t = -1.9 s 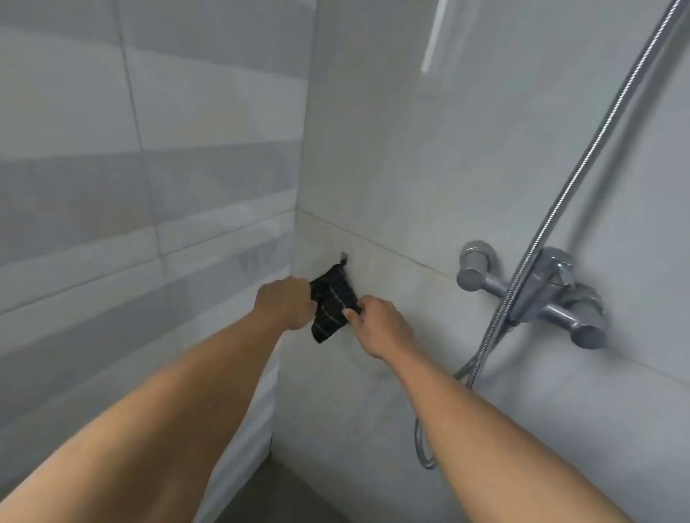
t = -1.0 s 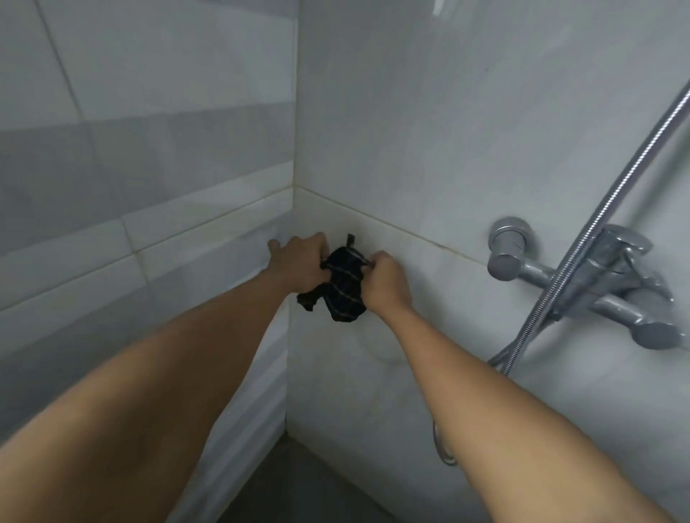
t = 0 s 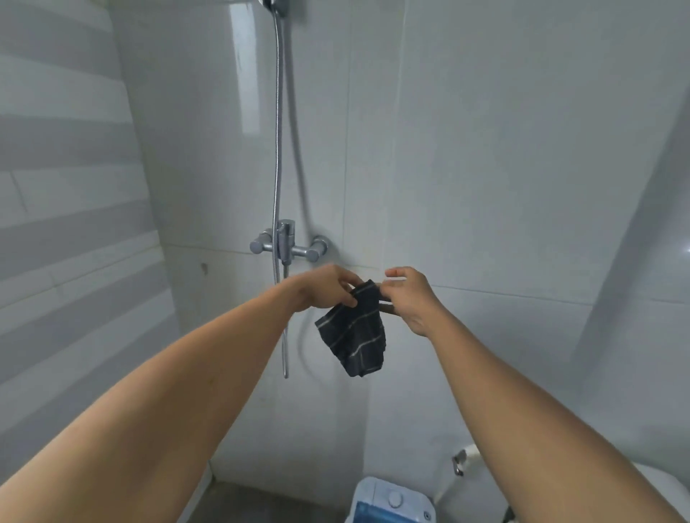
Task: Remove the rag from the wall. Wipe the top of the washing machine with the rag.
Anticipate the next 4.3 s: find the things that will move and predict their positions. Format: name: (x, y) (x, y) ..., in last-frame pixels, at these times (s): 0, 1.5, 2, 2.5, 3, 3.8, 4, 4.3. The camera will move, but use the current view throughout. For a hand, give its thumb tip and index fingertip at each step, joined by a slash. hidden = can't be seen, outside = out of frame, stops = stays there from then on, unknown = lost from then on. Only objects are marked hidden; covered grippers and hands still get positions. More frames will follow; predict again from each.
black checked rag: (355, 330) (427, 351) (419, 383) (381, 477) (368, 497) (369, 501) (372, 494) (379, 496)
left hand: (350, 306)/(366, 297) (444, 332)/(440, 313) (386, 369)/(372, 350) (368, 507)/(361, 471) outside/(340, 506) outside/(350, 516) outside/(351, 519) outside/(351, 519)
right hand: (372, 288)/(380, 278) (468, 313)/(427, 322) (406, 380)/(423, 365) (370, 485)/(383, 464) (350, 509)/(357, 485) (349, 513)/(357, 489) (350, 503)/(362, 480) (351, 500)/(376, 481)

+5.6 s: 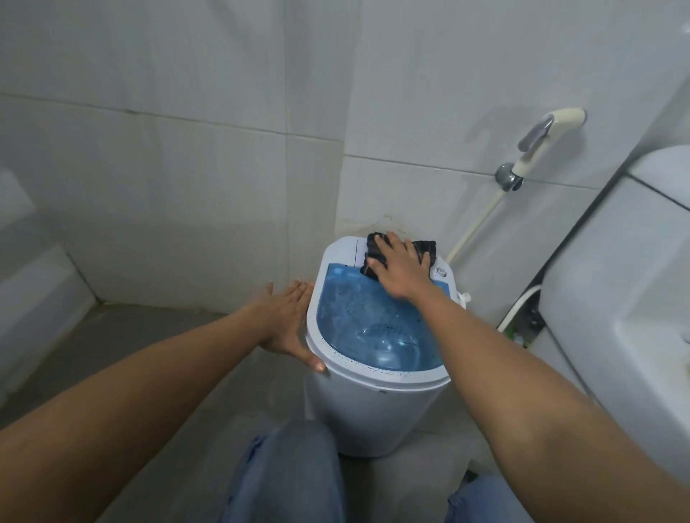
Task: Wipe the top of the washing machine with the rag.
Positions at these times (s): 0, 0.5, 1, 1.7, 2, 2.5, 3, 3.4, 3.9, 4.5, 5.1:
black checked rag: (397, 254) (422, 258) (430, 262) (392, 264) (424, 274) (441, 271) (450, 320) (447, 360) (411, 355) (341, 327) (336, 275)
left hand: (324, 367)/(319, 283) (326, 365)/(317, 283) (328, 367)/(320, 284) (327, 367)/(319, 284) (328, 366)/(318, 284) (331, 369)/(320, 285) (332, 370)/(322, 286) (331, 370)/(324, 288) (315, 377)/(318, 286) (284, 367)/(290, 272) (278, 373)/(280, 278)
right hand: (371, 258)/(379, 236) (398, 261)/(407, 241) (424, 262)/(432, 253) (371, 272)/(367, 259) (407, 277)/(406, 259) (442, 261)/(442, 258) (457, 314)/(452, 301) (440, 359)/(436, 333) (388, 377)/(377, 342) (317, 346)/(309, 315) (310, 276)/(309, 265)

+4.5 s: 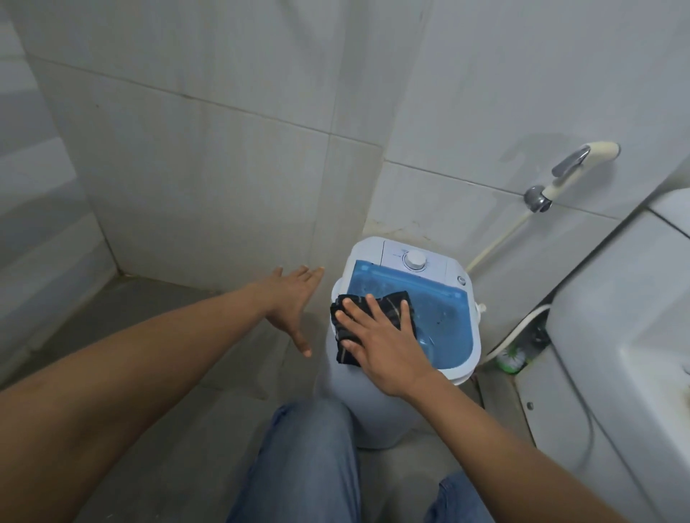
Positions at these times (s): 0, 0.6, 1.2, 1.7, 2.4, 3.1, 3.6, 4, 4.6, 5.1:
black checked rag: (369, 321) (364, 273) (359, 253) (376, 283) (469, 314) (399, 325) (458, 315) (385, 314) (400, 302) (447, 320)
left hand: (311, 353)/(321, 264) (305, 358)/(311, 269) (313, 368)/(337, 284) (322, 369)/(338, 287) (332, 369)/(340, 286) (356, 353)/(343, 279) stops
right hand: (346, 336)/(339, 307) (340, 271)/(338, 261) (365, 240)/(363, 248) (348, 285)/(350, 268) (465, 317)/(463, 308) (363, 332)/(364, 298) (444, 312)/(450, 295) (358, 313)/(361, 282) (391, 290)/(388, 271) (438, 310)/(446, 288)

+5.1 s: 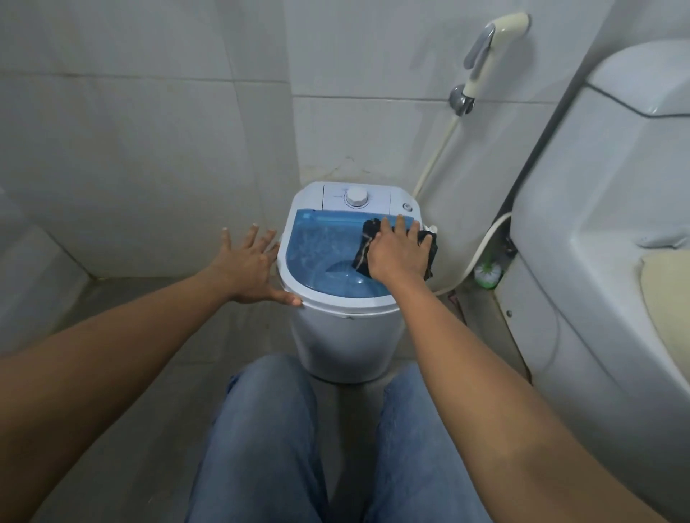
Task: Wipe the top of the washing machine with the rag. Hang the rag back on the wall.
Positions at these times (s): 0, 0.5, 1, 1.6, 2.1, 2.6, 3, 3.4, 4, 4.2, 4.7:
black checked rag: (392, 248) (381, 277) (376, 282) (363, 279) (365, 292) (393, 293) (402, 243) (419, 129) (372, 26) outside hidden
left hand: (302, 299)/(284, 233) (301, 299)/(286, 233) (302, 298)/(285, 233) (302, 300)/(284, 234) (302, 300)/(284, 234) (301, 300)/(280, 237) (308, 286)/(278, 202) (419, 145)/(407, 125) outside outside unknown
right hand: (380, 240)/(388, 217) (340, 265)/(366, 241) (350, 268)/(356, 269) (341, 262)/(341, 262) (372, 266)/(369, 266) (377, 280)/(382, 271) (400, 206)/(401, 202) outside/(419, 23) outside outside unknown

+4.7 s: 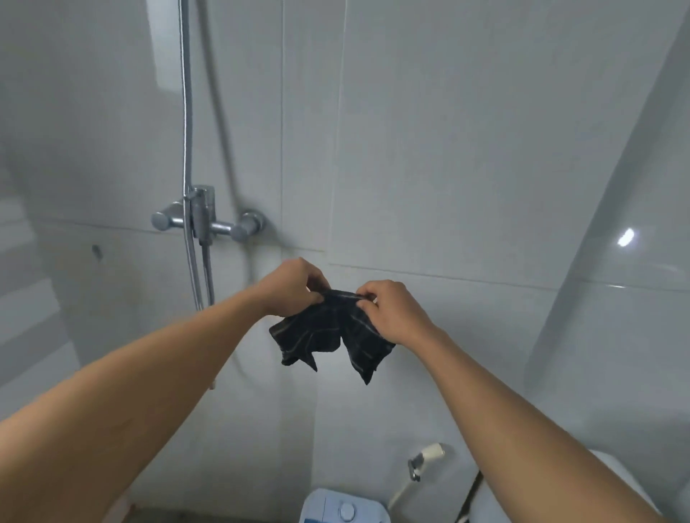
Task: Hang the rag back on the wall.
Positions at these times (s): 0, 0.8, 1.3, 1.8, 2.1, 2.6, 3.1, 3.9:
black checked rag: (331, 329) (133, 166) (63, 245) (85, 269) (96, 276) (90, 279) (90, 286) (85, 288)
left hand: (319, 297)/(326, 295) (72, 120)/(118, 125) (25, 218)/(64, 219) (63, 252)/(84, 247) (74, 261)/(90, 260) (70, 258)/(90, 255) (75, 264)/(94, 261) (81, 272)/(98, 265)
right hand: (360, 299)/(354, 301) (168, 129)/(154, 131) (102, 226)/(86, 228) (108, 259)/(103, 247) (116, 267)/(111, 254) (112, 263)/(99, 246) (109, 280)/(106, 263) (99, 285)/(96, 255)

